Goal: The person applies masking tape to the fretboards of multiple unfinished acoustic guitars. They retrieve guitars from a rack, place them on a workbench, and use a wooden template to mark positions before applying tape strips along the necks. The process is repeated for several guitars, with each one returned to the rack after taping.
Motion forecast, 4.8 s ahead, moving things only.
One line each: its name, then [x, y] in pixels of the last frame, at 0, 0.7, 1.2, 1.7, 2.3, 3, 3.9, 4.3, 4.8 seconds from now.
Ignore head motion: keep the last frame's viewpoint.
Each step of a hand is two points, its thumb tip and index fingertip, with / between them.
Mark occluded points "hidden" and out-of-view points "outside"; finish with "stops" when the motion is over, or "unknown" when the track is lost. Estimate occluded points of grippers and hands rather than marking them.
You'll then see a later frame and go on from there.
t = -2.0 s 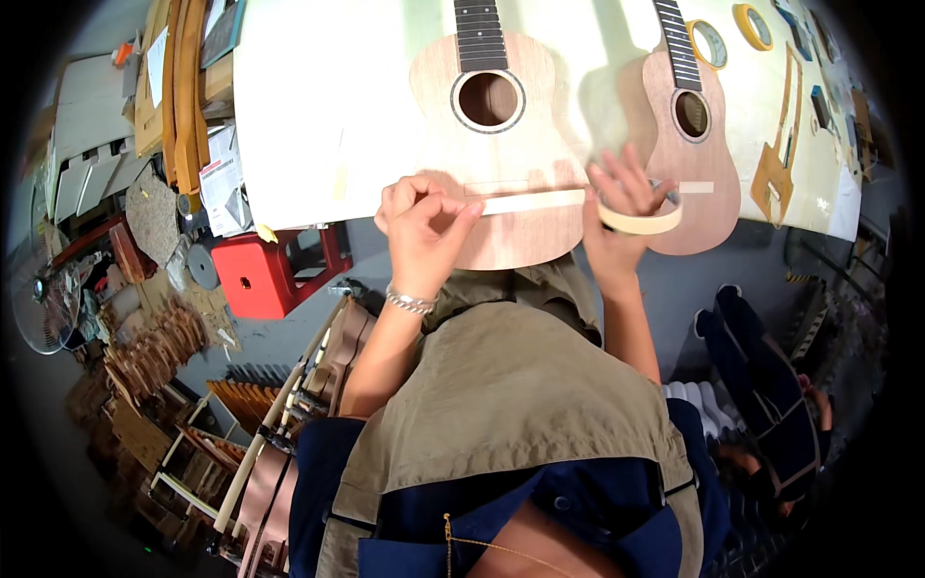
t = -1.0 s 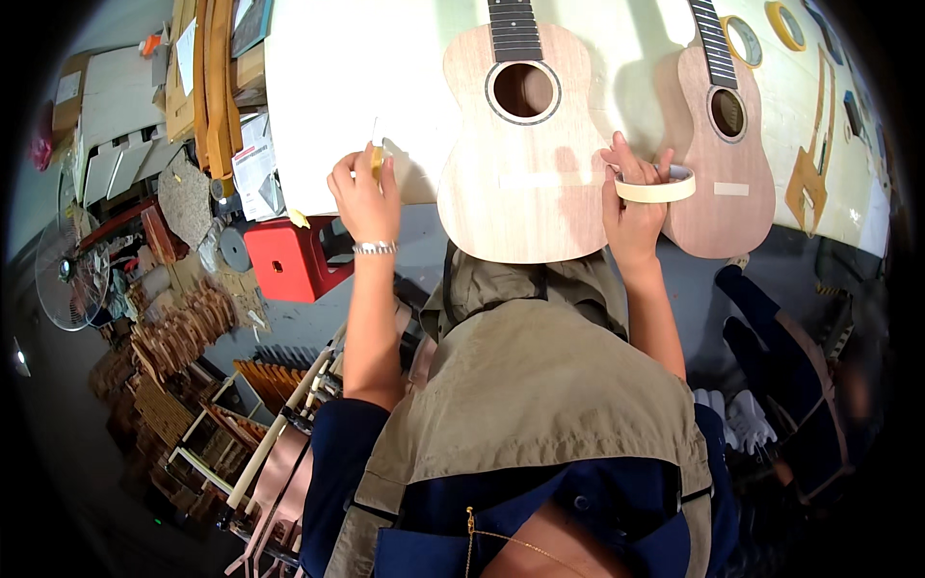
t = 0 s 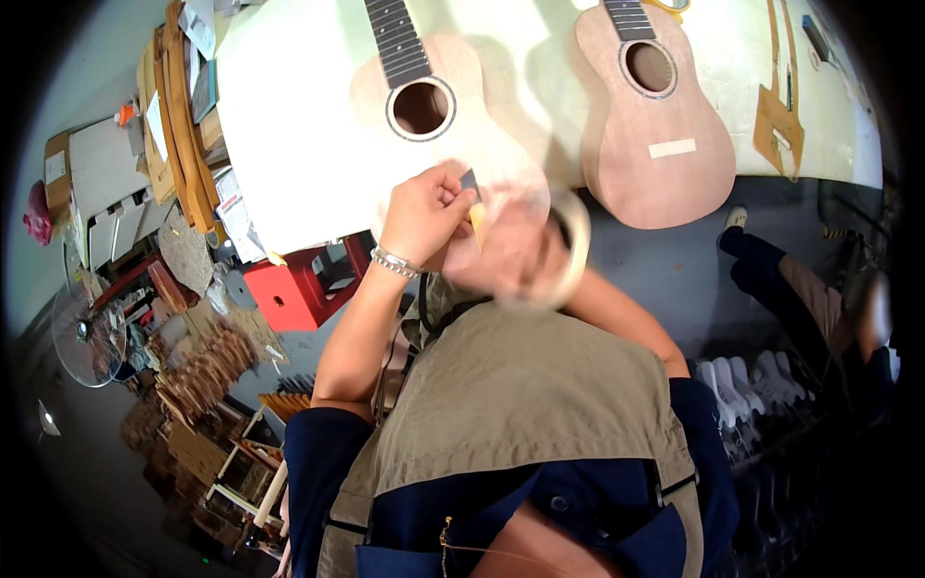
unfinished wooden ukulele: [428, 127] [406, 124] [293, 190] [364, 172] [349, 169] stops
unfinished wooden ukulele with tape scrap on neck: [652, 84] [652, 84] outside outside stops
cream masking tape roll: [552, 253] [743, 30] stops
yellow masking tape roll: [669, 4] [669, 4] outside outside [656, 139] [658, 149] [646, 150] [643, 154] [643, 157]
yellow-handled blade: [474, 202] [310, 88] [310, 88] [310, 88] [310, 88] [310, 88] [310, 88] [309, 81] [539, 174]
left hand: [469, 195]/[461, 202] [394, 25]/outside [302, 214]/[297, 153] [407, 186]/[453, 157] [594, 157]/[586, 142] [334, 168]/[318, 155] [507, 201]/[472, 131] [315, 87]/[290, 94] [532, 176]/[513, 136]
right hand: [481, 248]/[462, 234] outside outside outside [619, 156]/[641, 121] [620, 140]/[682, 106] [602, 140]/[659, 107] [596, 135]/[629, 101] [598, 135]/[620, 102]

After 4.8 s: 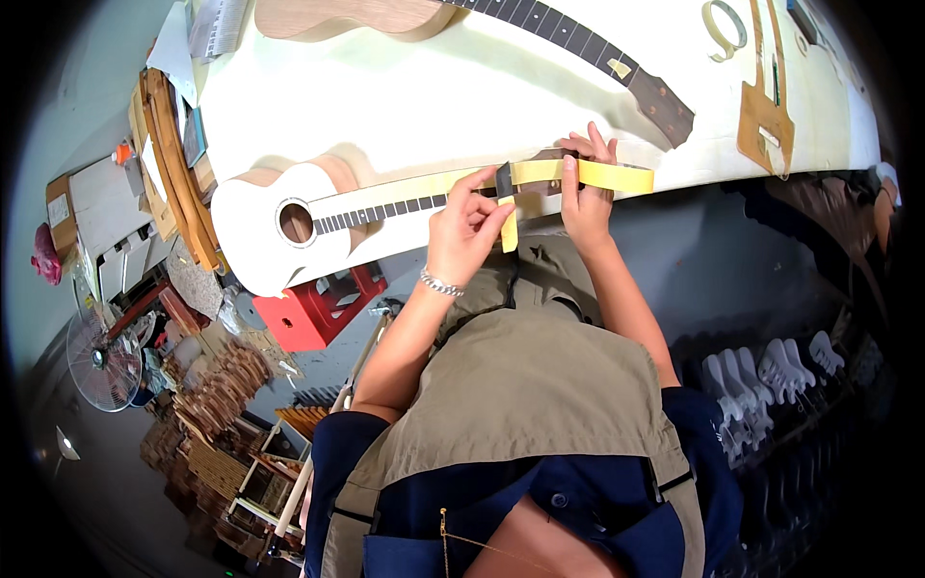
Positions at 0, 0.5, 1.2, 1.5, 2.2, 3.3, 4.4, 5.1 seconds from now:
yellow masking tape roll: [616, 178] [579, 270] [622, 200] [640, 175] [631, 164] [605, 133] [570, 203] [718, 179]
yellow-handled blade: [507, 208] [511, 189] [448, 204] [448, 204] [448, 204] [444, 178] [370, 67] [370, 67]
left hand: [504, 207]/[483, 168] [508, 196]/[498, 169] [379, 232]/[377, 233] [324, 207]/[315, 207] [341, 230]/[301, 210] [444, 201]/[439, 197] [415, 129]/[404, 98] [461, 91]/[423, 64]
right hand: [569, 158]/[590, 124] [512, 248]/[498, 231] [667, 211]/[661, 173] [592, 165]/[647, 123] [588, 157]/[661, 125] [554, 124]/[579, 91] [519, 224]/[524, 210] [687, 172]/[714, 153]

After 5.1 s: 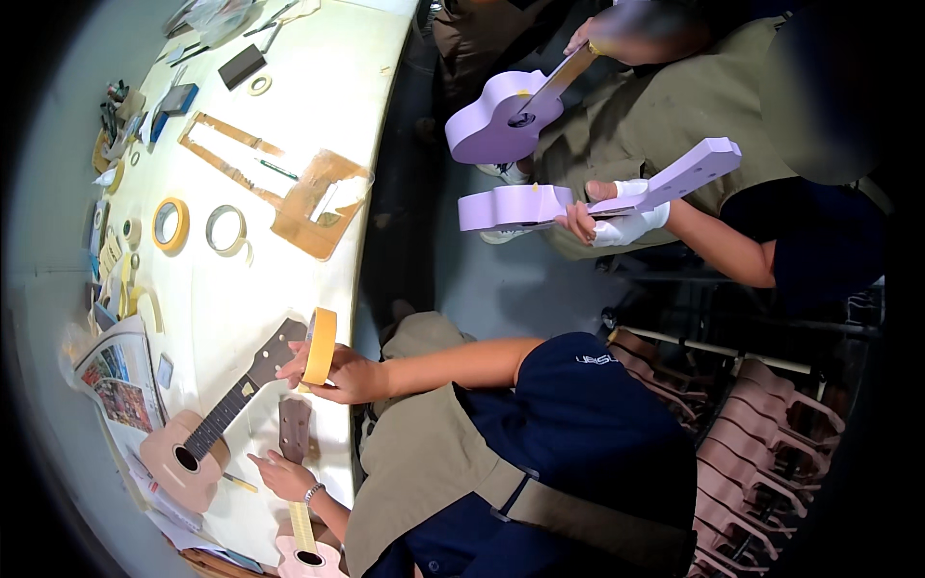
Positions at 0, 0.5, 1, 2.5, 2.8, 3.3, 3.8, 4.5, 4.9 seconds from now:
yellow masking tape roll: [319, 347] [307, 324] [302, 323] [365, 375] [376, 370] [407, 378] [403, 377] [393, 371] [388, 368]
left hand: [266, 450]/[248, 454] [268, 454]/[256, 454] [270, 454]/[261, 454] [256, 461]/[253, 447] [233, 568]/[306, 575] outside outside outside outside
right hand: [308, 384]/[284, 377] [298, 359]/[269, 351] [292, 358]/[269, 351] [343, 400]/[319, 383] [351, 396]/[331, 376] [378, 397]/[363, 376] [376, 396]/[360, 374] [366, 392]/[350, 372] [361, 391]/[343, 370]

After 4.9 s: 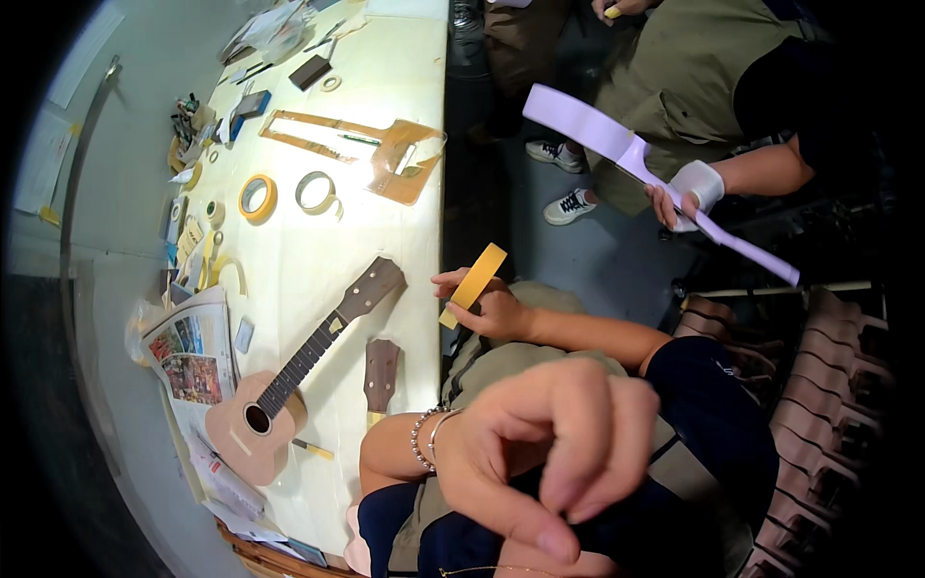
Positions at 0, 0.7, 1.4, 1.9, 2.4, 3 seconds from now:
left hand: [516, 553]/[539, 507] [443, 458]/[451, 393] [420, 446]/[439, 384] [420, 450]/[439, 390] [425, 440]/[442, 384] [450, 416]/[446, 378]

